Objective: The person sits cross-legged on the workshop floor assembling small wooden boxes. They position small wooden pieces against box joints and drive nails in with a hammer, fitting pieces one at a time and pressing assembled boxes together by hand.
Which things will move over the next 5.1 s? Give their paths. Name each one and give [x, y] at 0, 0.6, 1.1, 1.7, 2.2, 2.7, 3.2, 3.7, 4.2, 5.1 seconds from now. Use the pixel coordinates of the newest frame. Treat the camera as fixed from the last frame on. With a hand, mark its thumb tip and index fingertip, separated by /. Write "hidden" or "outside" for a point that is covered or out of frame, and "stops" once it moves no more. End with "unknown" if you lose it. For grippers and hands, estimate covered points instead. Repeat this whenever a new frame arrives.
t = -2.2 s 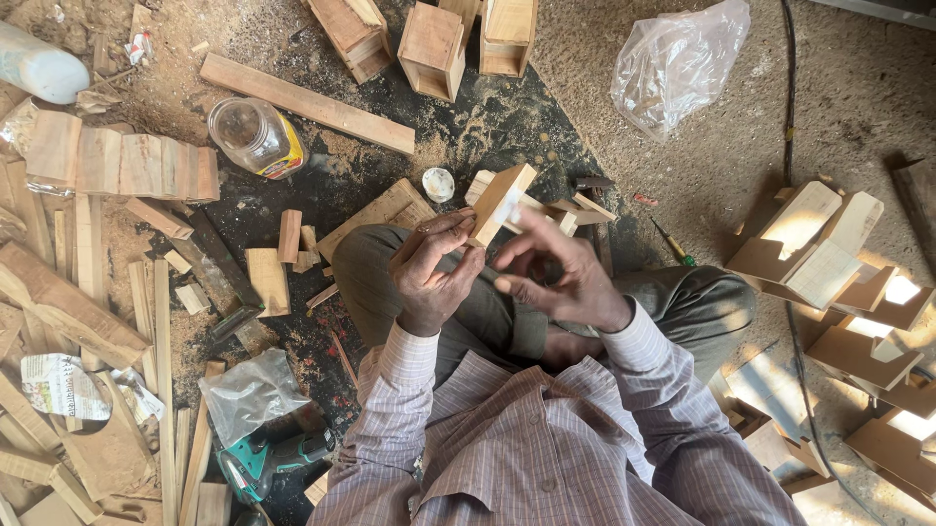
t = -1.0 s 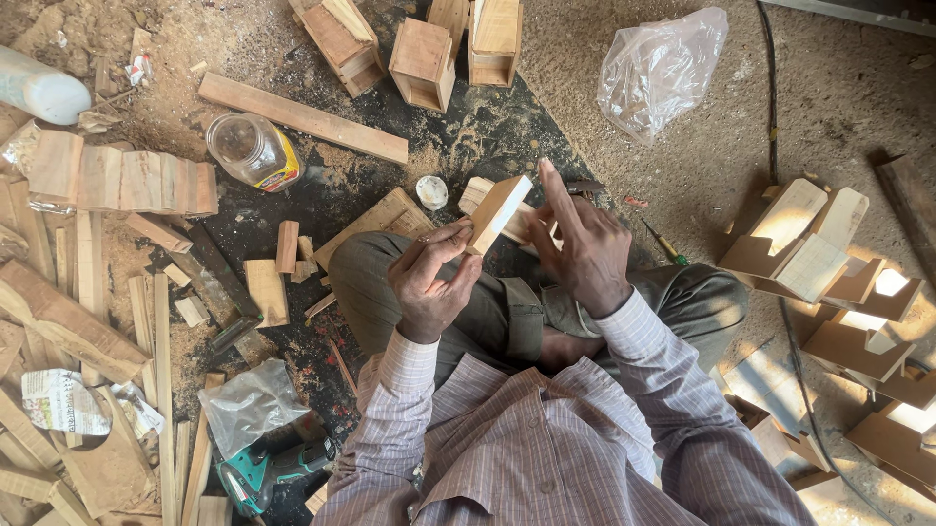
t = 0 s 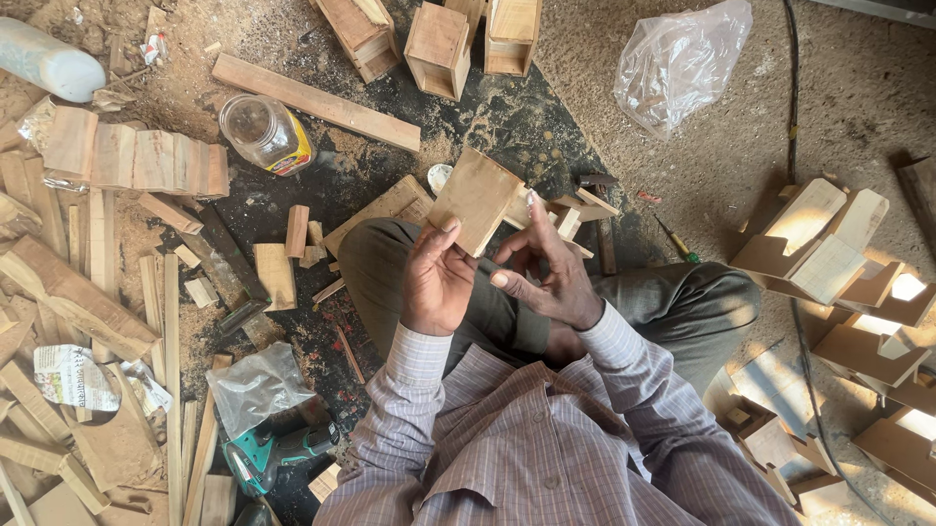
small rectangular wooden panel: [475, 200] [476, 211] [443, 203] [345, 212] [339, 207] [349, 209] [369, 206] [407, 214] [426, 220] [432, 226]
left hand: [445, 225]/[451, 207] [450, 236]/[455, 228] [420, 234]/[424, 224] [327, 243]/[328, 227] [322, 237]/[323, 223] [331, 239]/[331, 226] [346, 237]/[352, 225] [378, 246]/[386, 237] [395, 252]/[403, 245] [400, 256]/[412, 247]
right hand: [496, 283]/[536, 194] [476, 273]/[503, 209] [499, 237]/[514, 195] [436, 201]/[437, 179] [427, 196]/[438, 186] [440, 196]/[447, 172] [436, 192]/[434, 160] [442, 227]/[419, 198] [458, 245]/[444, 189] [462, 272]/[445, 239]

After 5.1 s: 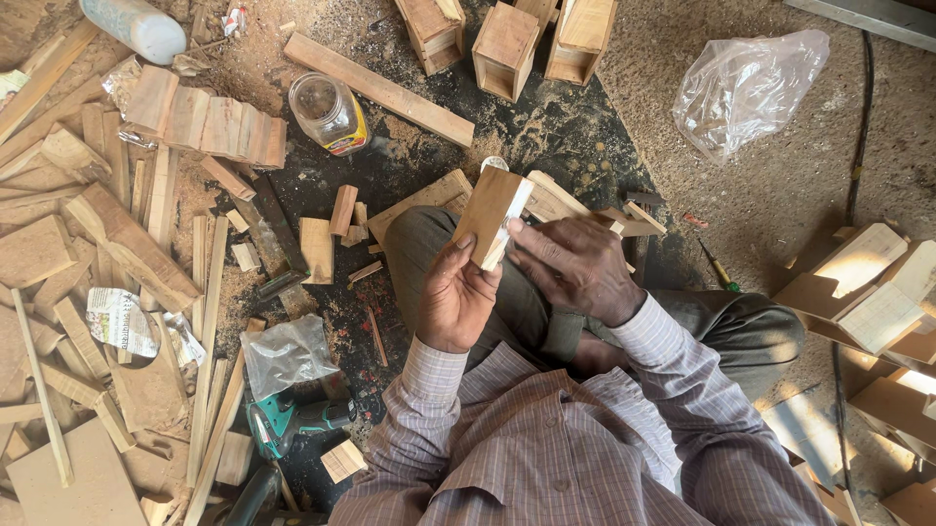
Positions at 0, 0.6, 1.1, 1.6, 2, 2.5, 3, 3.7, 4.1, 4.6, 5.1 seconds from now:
small rectangular wooden panel: [491, 216] [494, 218] [544, 212] [632, 222] [641, 228] [645, 230] [644, 232] [646, 241] [633, 242] [618, 214] hidden
partly assembled wooden box with long back: [588, 216] [588, 216] [588, 216] [588, 216] [588, 216] [588, 216] [588, 216] [591, 222] [603, 209] [608, 168] [598, 174]
left hand: [457, 242]/[469, 235] [460, 242]/[470, 236] [517, 233]/[514, 220] [619, 207]/[615, 211] [632, 211]/[626, 214] [638, 215]/[630, 214] [637, 216]/[627, 215] [645, 211]/[607, 236] [628, 211]/[616, 228] [613, 194]/[605, 199] [601, 201]/[593, 202]
right hand: [516, 265]/[509, 229] [531, 251]/[517, 234] [645, 240]/[702, 198] [642, 271]/[717, 241] [646, 272]/[729, 238] [650, 266]/[738, 216] [645, 267]/[731, 216] [640, 279]/[712, 224] [635, 277]/[692, 228] [648, 238]/[661, 202] [608, 251]/[668, 198]

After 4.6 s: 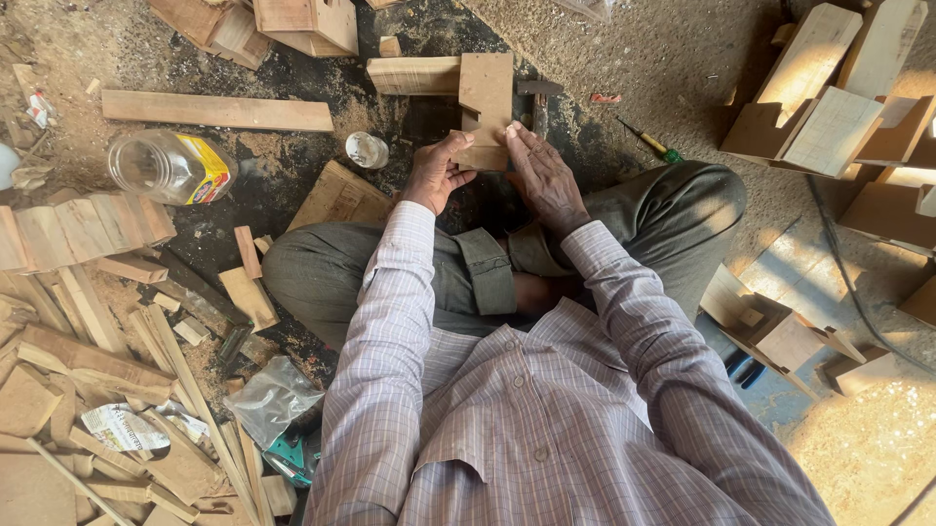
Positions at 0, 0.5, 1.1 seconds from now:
left hand: [465, 137]/[470, 140] [459, 150]/[460, 148] [462, 158]/[435, 142]
right hand: [525, 169]/[511, 130] [497, 194]/[531, 111] [488, 182]/[485, 159]

